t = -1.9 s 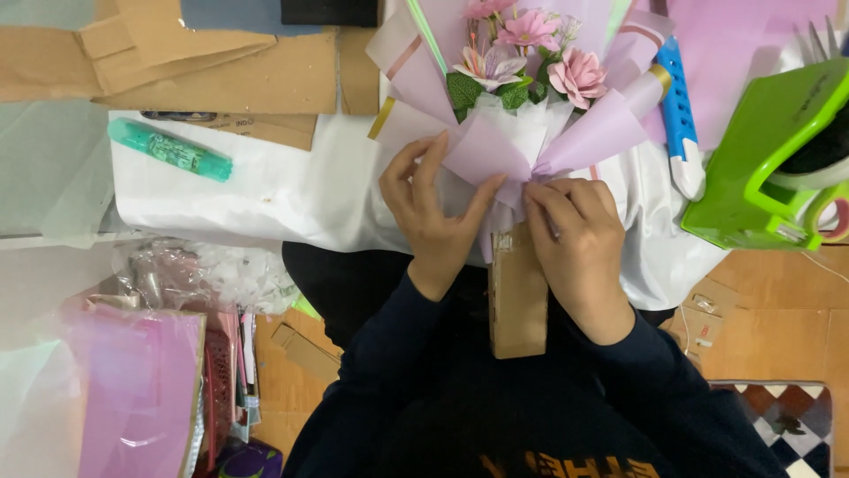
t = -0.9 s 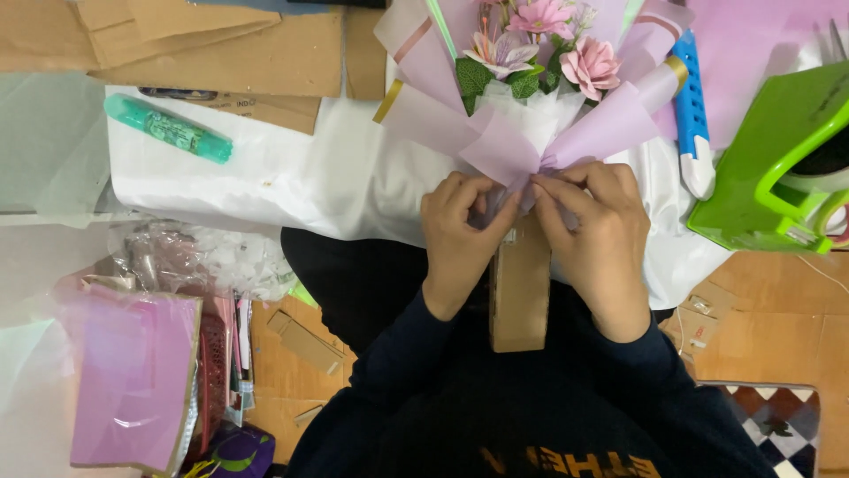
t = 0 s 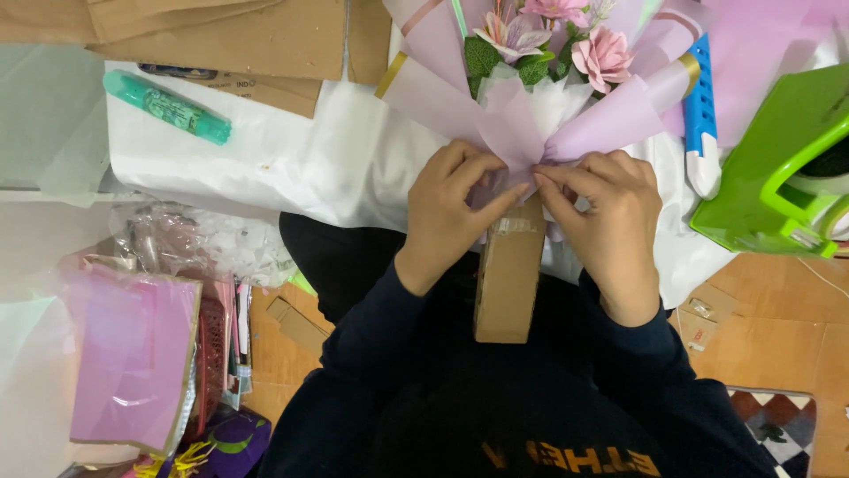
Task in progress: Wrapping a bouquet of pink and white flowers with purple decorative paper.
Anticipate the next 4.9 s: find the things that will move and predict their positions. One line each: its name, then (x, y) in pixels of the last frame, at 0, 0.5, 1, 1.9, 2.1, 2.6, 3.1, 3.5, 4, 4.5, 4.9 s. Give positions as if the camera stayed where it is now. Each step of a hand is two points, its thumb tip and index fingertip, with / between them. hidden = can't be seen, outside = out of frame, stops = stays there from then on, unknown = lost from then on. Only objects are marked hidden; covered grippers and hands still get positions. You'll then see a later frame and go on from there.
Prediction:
pink flower bouquet with purple wrap and cardboard handle: (535, 104) (536, 104) (541, 101) (545, 100) (545, 103) (538, 96) (522, 128) (526, 152) stops
small folded purple paper piece: (512, 138) (508, 151) (512, 140) (519, 129) (514, 135) (510, 132) (505, 171) (505, 212) (501, 211) (494, 204) (491, 197)
left hand: (527, 190)/(505, 168) (498, 162)/(498, 171) (489, 145)/(491, 156) (514, 107)/(518, 64) (493, 107)/(492, 90) (519, 183)/(506, 159) (522, 227)/(502, 197) (496, 226)/(481, 220) (479, 220)/(479, 213) (483, 217)/(475, 217) (486, 217)/(478, 217)
right hand: (541, 173)/(544, 176) (542, 176)/(543, 177) (531, 186)/(537, 176) (531, 173)/(545, 186) (518, 168)/(534, 179) (531, 178)/(536, 175) (538, 213)/(537, 194) (531, 233)/(531, 226) (523, 221)/(529, 221) (521, 218)/(528, 217) (522, 214)/(533, 223)

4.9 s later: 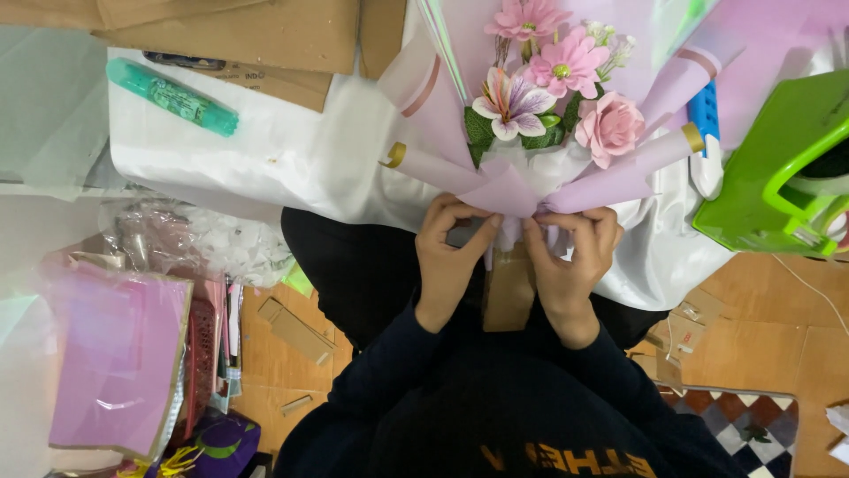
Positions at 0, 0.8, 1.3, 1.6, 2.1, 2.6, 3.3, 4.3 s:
pink flower bouquet with purple wrap and cardboard handle: (535, 143) (532, 138) (533, 132) (524, 133) (529, 149) (524, 160) (529, 112) (533, 100)
small folded purple paper piece: (501, 194) (497, 199) (500, 196) (501, 206) (490, 211) (491, 214) (453, 216) (516, 229)
left hand: (497, 213)/(488, 213) (504, 218)/(494, 209) (515, 224)/(489, 204) (525, 228)/(497, 204) (539, 262)/(501, 215) (528, 241)/(502, 212) (496, 232)/(461, 202) (532, 238)/(529, 227)
right hand: (531, 212)/(542, 220) (533, 206)/(541, 204) (539, 205)/(545, 199) (536, 213)/(540, 211) (530, 244)/(546, 232) (586, 256)/(567, 243) (527, 263)/(554, 215) (549, 266)/(562, 234)

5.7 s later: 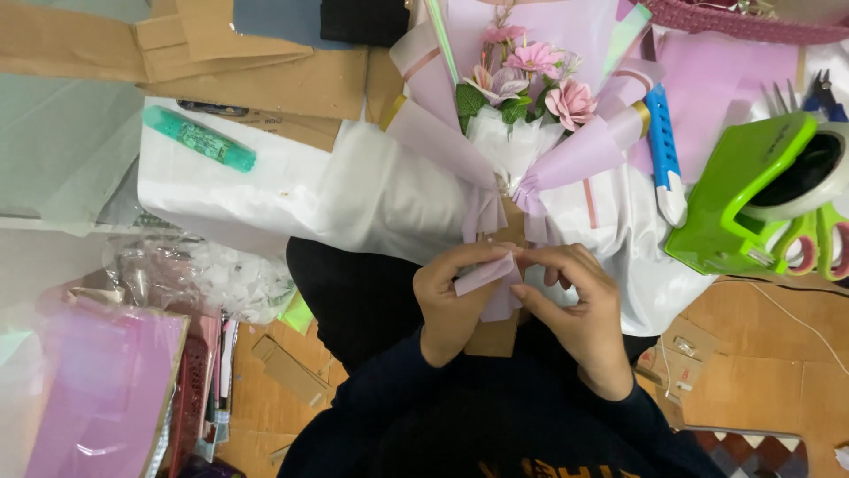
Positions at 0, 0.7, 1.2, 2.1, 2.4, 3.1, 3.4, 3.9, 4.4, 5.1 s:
small folded purple paper piece: (491, 280) (495, 263) (502, 256) (489, 259) (479, 249) (487, 227) (482, 229) (485, 236) (481, 238) (477, 240)
left hand: (522, 256)/(512, 243) (496, 227)/(485, 221) (484, 227)/(452, 164) (508, 234)/(496, 224) (505, 226)/(487, 199) (512, 255)/(496, 225) (509, 255)/(496, 228) (514, 261)/(504, 232) (510, 262)/(502, 235) (505, 256)/(503, 244)
right hand: (511, 279)/(519, 253) (515, 268)/(516, 262) (525, 262)/(530, 259) (508, 263)/(512, 261) (512, 261)/(514, 259) (522, 241)/(526, 240) (518, 247)/(523, 244) (519, 252)/(525, 247) stops

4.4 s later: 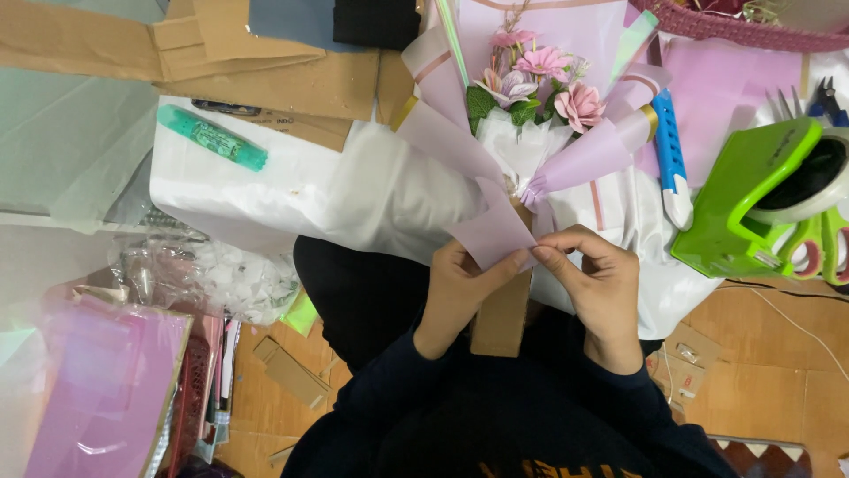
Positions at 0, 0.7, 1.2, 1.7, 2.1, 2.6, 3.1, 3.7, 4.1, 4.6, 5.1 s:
small folded purple paper piece: (494, 235) (490, 237) (490, 238) (501, 255) (486, 225) (487, 220) (490, 225) (488, 228) (492, 231) (495, 228) (491, 221)
left hand: (522, 259)/(514, 232) (517, 253)/(516, 241) (518, 262)/(511, 246) (524, 260)/(521, 244) (517, 258)/(511, 235) (518, 255)/(492, 215) (514, 251)/(489, 234) (514, 251)/(510, 237) (522, 256)/(508, 237) (514, 254)/(480, 216) (522, 261)/(505, 236)

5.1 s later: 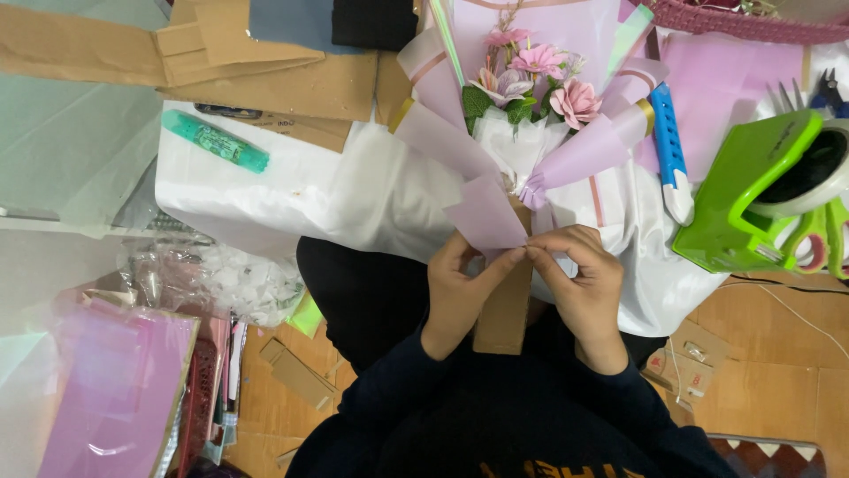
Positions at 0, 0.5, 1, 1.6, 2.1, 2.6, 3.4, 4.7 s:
small folded purple paper piece: (488, 218) (490, 226) (488, 224) (486, 243) (481, 245) (474, 238) (491, 218) (484, 210)
left hand: (520, 258)/(502, 233) (515, 252)/(500, 225) (516, 256)/(504, 229) (521, 260)/(485, 230) (517, 247)/(491, 225) (521, 246)/(503, 219) (513, 253)/(507, 226) (512, 247)/(504, 233)

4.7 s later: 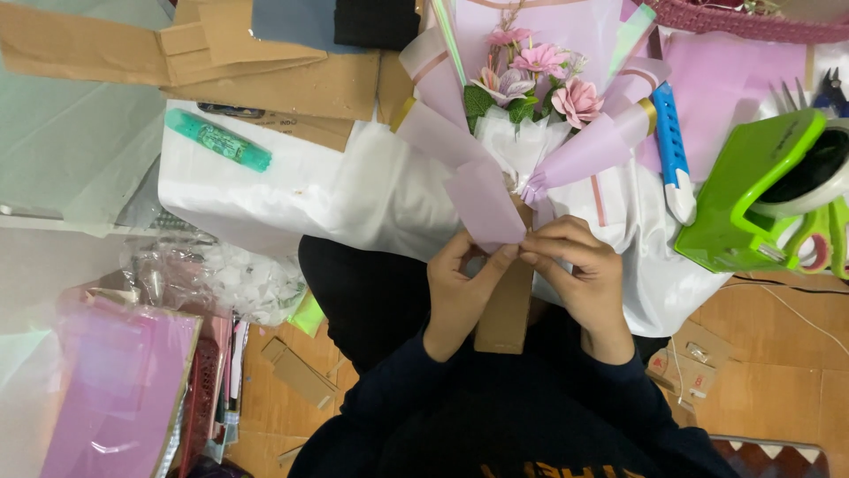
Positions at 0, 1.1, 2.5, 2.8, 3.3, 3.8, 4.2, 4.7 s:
small folded purple paper piece: (486, 207) (494, 205) (497, 175) (495, 173) (498, 182) (501, 171) (501, 168) (501, 164)
left hand: (513, 245)/(506, 231) (513, 234)/(492, 212) (518, 235)/(510, 203) (516, 232)/(511, 201) (516, 237)/(507, 204) (493, 207)/(459, 171) (502, 191)/(489, 194) (489, 179)/(488, 186)
right hand: (522, 251)/(520, 243) (529, 224)/(532, 218) (535, 203)/(533, 203) (524, 199)/(529, 199) (529, 200)/(529, 203) (528, 196)/(529, 199) stops

